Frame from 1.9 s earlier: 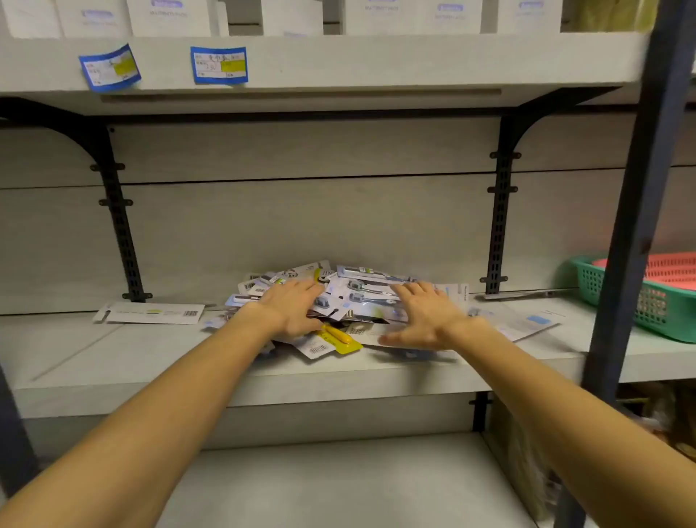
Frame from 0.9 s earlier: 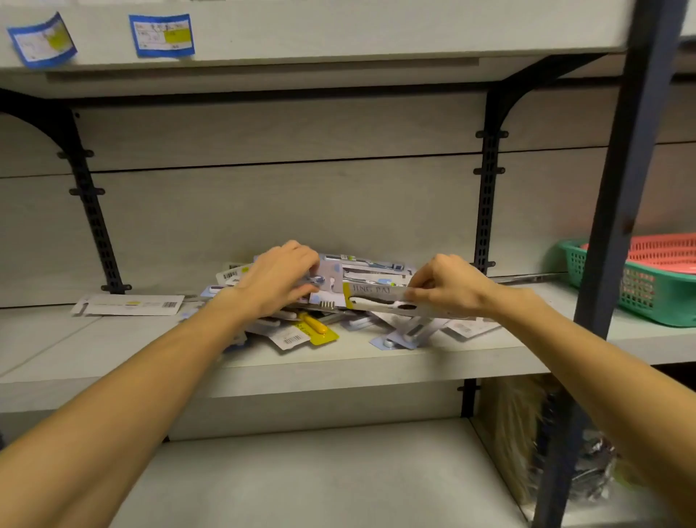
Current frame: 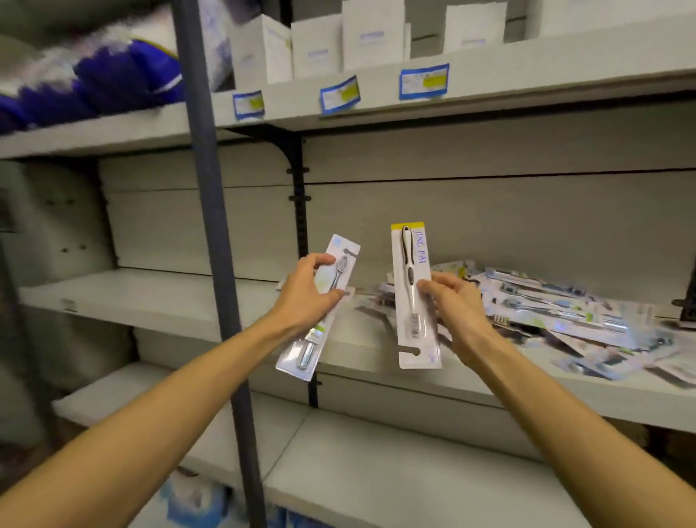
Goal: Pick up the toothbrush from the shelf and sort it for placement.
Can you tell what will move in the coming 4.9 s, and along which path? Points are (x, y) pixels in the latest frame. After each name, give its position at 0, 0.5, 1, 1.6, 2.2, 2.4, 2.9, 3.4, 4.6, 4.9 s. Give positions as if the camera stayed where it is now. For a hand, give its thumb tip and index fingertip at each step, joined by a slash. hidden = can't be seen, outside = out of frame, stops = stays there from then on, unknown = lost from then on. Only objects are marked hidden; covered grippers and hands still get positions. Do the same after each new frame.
blue toothbrush in pale blue pack: (320, 307) (119, 332) (110, 308) (178, 297) (184, 292) stops
white and black toothbrush in yellow-edged pack: (414, 294) (196, 304) (157, 289) (207, 277) (131, 272) (115, 280) (122, 283) stops
left hand: (341, 291)/(333, 260) (138, 328)/(139, 279) (113, 304)/(116, 271) (183, 290)/(192, 279) (115, 267)/(122, 263) (98, 268)/(104, 267) (110, 273)/(120, 270) (121, 277)/(135, 272) (328, 289)/(330, 277) (360, 273)/(365, 266)
right hand: (424, 286)/(412, 278) (205, 305)/(198, 293) (162, 285)/(160, 276) (213, 266)/(214, 262) (132, 267)/(146, 260) (113, 276)/(126, 267) (127, 272)/(144, 262) (129, 277)/(152, 258) (369, 294)/(386, 272) (413, 277)/(424, 260)

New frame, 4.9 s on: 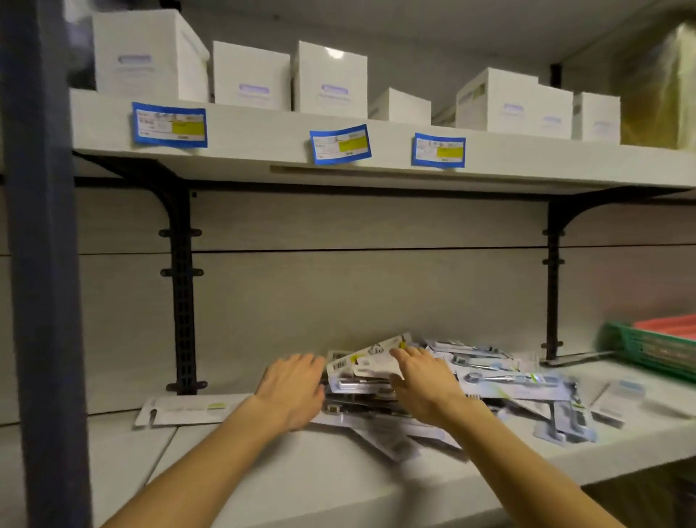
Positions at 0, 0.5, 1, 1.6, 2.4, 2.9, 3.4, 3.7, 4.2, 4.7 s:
teal children's toothbrush pack: (368, 355) (368, 355) (350, 352) (316, 339) (295, 344) (248, 363) outside hidden hidden outside
white children's toothbrush pack: hidden (387, 364) (387, 364) (389, 372) (364, 338) (329, 335) outside hidden outside outside
left hand: (320, 379)/(318, 366) (342, 361)/(335, 360) (321, 350)/(313, 351) (270, 347)/(268, 346) (254, 372)/(248, 352) (202, 416)/(210, 399) outside unknown
right hand: (393, 373)/(392, 348) (402, 352)/(403, 341) (392, 364)/(386, 355) (375, 354)/(360, 350) (346, 332)/(338, 330) (318, 294)/(326, 293) (12, 441)/(33, 415) outside outside outside

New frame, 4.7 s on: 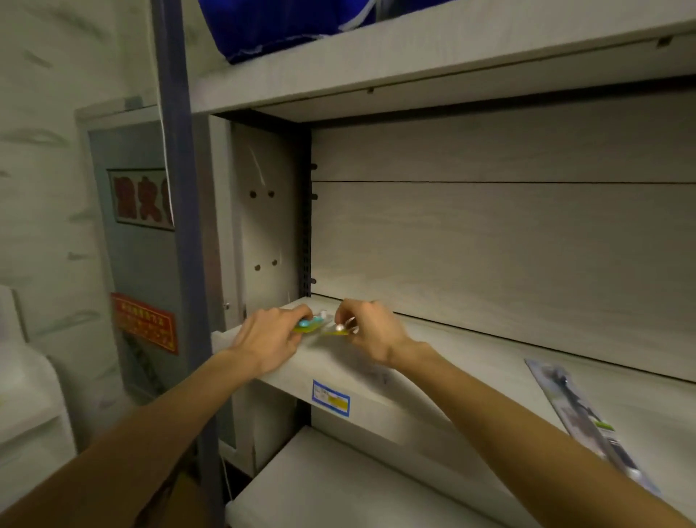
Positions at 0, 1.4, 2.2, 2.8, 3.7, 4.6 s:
left hand: (303, 329)/(313, 313) (608, 458)/(582, 403) unknown
right hand: (340, 333)/(336, 322) outside unknown

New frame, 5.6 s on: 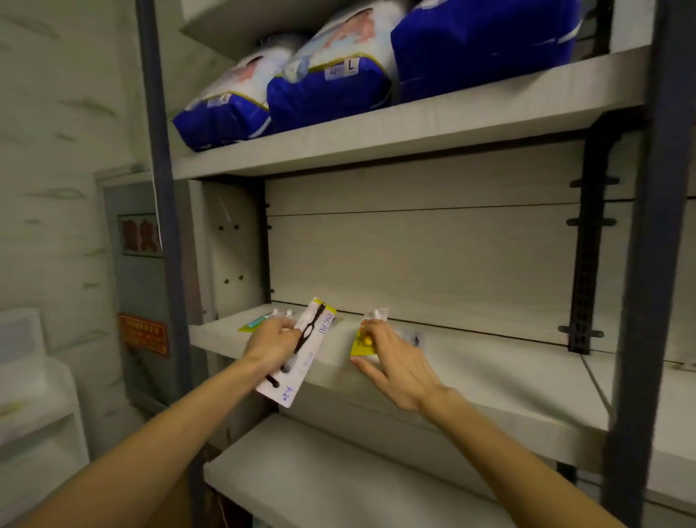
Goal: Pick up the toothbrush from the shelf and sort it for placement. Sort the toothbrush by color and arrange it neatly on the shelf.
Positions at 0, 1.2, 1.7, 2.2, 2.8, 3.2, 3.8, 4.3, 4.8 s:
black toothbrush in yellow-edged pack: (298, 352) (334, 335) stops
yellow children's toothbrush pack: (369, 334) (357, 333) (368, 343) (331, 312) (279, 326) stops
left hand: (295, 330)/(306, 337) (329, 326)/(332, 324) (336, 329)/(342, 321) (272, 319)/(275, 312) (256, 319)/(259, 315) (303, 322)/(306, 310) (552, 459)/(554, 417) outside outside
right hand: (355, 359)/(365, 338) (336, 339)/(343, 328) (351, 336)/(368, 349) (318, 312)/(321, 330) (271, 320)/(287, 320) (327, 340)/(344, 315) (682, 487)/(670, 430) outside outside

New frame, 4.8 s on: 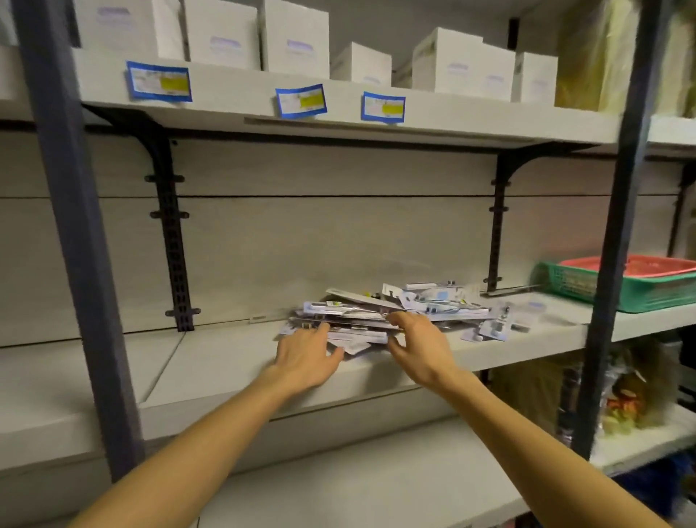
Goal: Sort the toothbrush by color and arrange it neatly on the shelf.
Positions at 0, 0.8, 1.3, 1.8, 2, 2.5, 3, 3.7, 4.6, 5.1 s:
dark toothbrush in lilac pack: hidden (302, 321) (276, 339) (214, 362) (205, 369) (213, 357) stops
brown toothbrush in yellow-edged pack: hidden (353, 320) (337, 288) (271, 326) (256, 352) (249, 348) stops
gray toothbrush in pale blue pack: hidden (449, 316) (449, 316) (449, 316) (449, 316) (449, 316) (448, 315) (447, 313) (325, 272) (173, 274)
navy toothbrush in pale blue pack: hidden (459, 334) (459, 334) (459, 334) (459, 334) (459, 334) (459, 334) (467, 335) (422, 271) (290, 291)
left hand: (343, 344)/(327, 334) (320, 315)/(300, 313) (266, 316)/(259, 306) (213, 341)/(213, 331) (217, 343)/(218, 347) (259, 332)/(244, 315) (404, 313)/(402, 296) (445, 311)/(435, 304) (320, 292)/(311, 289) (161, 343)/(130, 301)
right hand: (388, 338)/(386, 316) (366, 324)/(364, 313) (353, 292)/(346, 285) (294, 323)/(279, 315) (281, 348)/(257, 343) (318, 297)/(305, 292) (436, 300)/(427, 283) (461, 338)/(457, 325) (406, 276)/(408, 267) (274, 303)/(286, 284)

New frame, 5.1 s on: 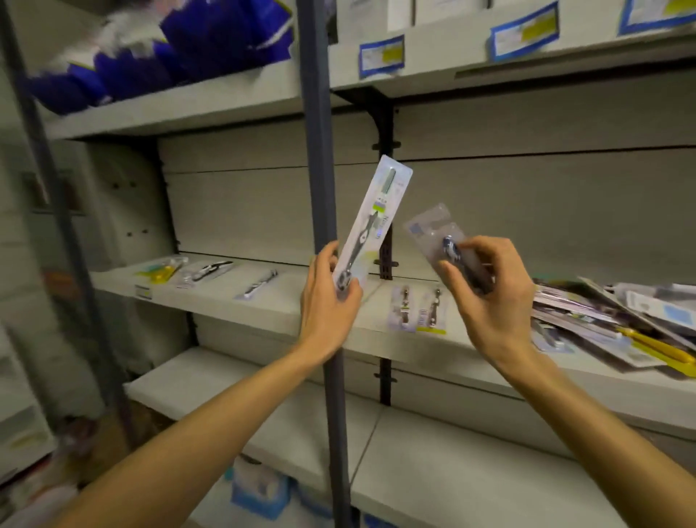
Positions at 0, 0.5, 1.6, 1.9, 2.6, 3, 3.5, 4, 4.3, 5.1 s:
gray toothbrush in pale blue pack: (371, 226) (217, 263) (275, 245) (298, 261) (314, 285) (311, 291) stops
navy toothbrush in pale blue pack: (455, 253) (235, 347) (272, 288) stops
pink toothbrush in lilac pack: (549, 336) (549, 336) (549, 336) (549, 336) (549, 336) (549, 336) (549, 336) (549, 336) (549, 336) (497, 305)
left hand: (354, 278)/(339, 242) (188, 301)/(182, 270) (244, 251)/(251, 243) (270, 256)/(276, 252) (297, 290)/(296, 294) (268, 300)/(272, 302) (396, 352)/(402, 337) (492, 328)/(478, 318) (464, 317)/(447, 304) (434, 310)/(438, 300)
right hand: (445, 264)/(461, 248) (249, 303)/(268, 296) (279, 264)/(286, 266) (310, 260)/(311, 266) (310, 294)/(321, 287) (292, 326)/(297, 306) (453, 402)/(476, 372) (583, 383)/(585, 358) (520, 333)/(531, 319) (537, 313)/(529, 301)

